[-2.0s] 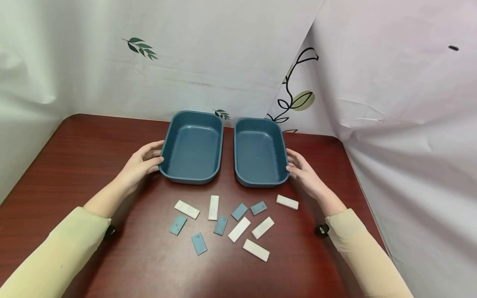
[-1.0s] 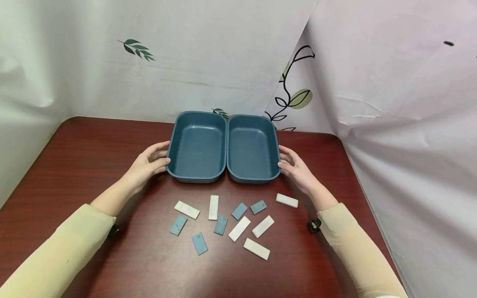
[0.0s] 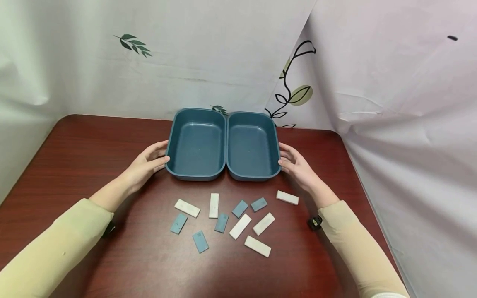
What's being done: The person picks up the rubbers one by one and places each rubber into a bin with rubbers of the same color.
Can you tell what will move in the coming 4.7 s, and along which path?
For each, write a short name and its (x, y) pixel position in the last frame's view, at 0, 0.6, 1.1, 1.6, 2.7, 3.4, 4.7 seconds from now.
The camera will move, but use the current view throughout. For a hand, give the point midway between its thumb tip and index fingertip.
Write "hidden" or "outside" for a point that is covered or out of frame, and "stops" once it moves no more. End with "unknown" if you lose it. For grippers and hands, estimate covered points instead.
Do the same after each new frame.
white rectangular rubber: (288, 198) (288, 198) (288, 198) (288, 198) (286, 197) (286, 197) (281, 184)
right hand: (277, 152) (286, 153) (290, 168) (290, 182) (285, 198) (285, 200) (280, 185)

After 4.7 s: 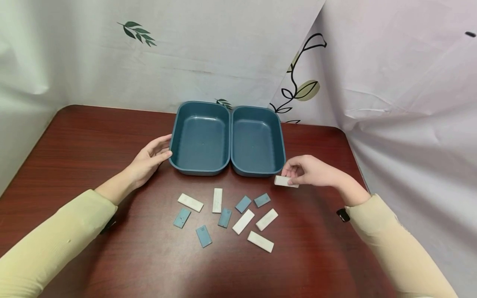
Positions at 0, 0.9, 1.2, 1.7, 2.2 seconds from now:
white rectangular rubber: (286, 181) (262, 154) (252, 147) (235, 136) (224, 126)
right hand: (285, 182) (260, 154) (249, 146) (231, 135) (219, 124)

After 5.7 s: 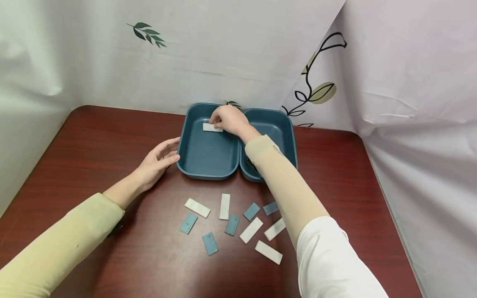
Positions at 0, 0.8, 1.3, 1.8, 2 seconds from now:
right hand: (207, 124) (208, 121) (207, 119) (209, 114) (212, 111)

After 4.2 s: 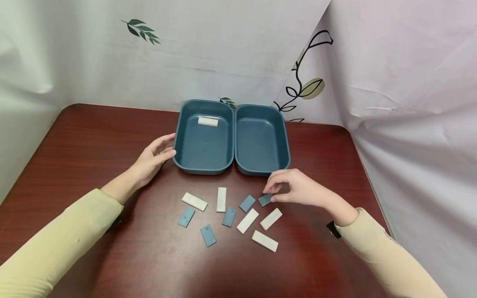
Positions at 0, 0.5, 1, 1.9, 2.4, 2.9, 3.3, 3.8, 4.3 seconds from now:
white rectangular rubber: (271, 219) (271, 219) (271, 218) (271, 217) (272, 218) (273, 218) (274, 217) (270, 212) (264, 201)
right hand: (266, 200) (267, 213) (269, 217) (270, 218) (272, 219) (274, 219) (273, 220) (269, 214) (263, 204)

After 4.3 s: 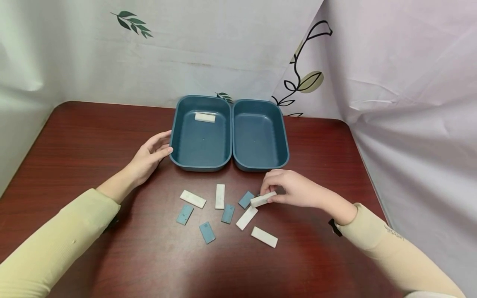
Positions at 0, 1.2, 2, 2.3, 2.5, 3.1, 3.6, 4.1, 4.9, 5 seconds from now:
white rectangular rubber: (263, 199) (235, 162) (222, 139) (218, 131) (217, 126) (215, 116) (211, 112) (206, 118) (204, 125) (205, 124)
right hand: (262, 201) (233, 162) (220, 138) (216, 130) (214, 124) (211, 114) (207, 110) (203, 114) (200, 121) (201, 121)

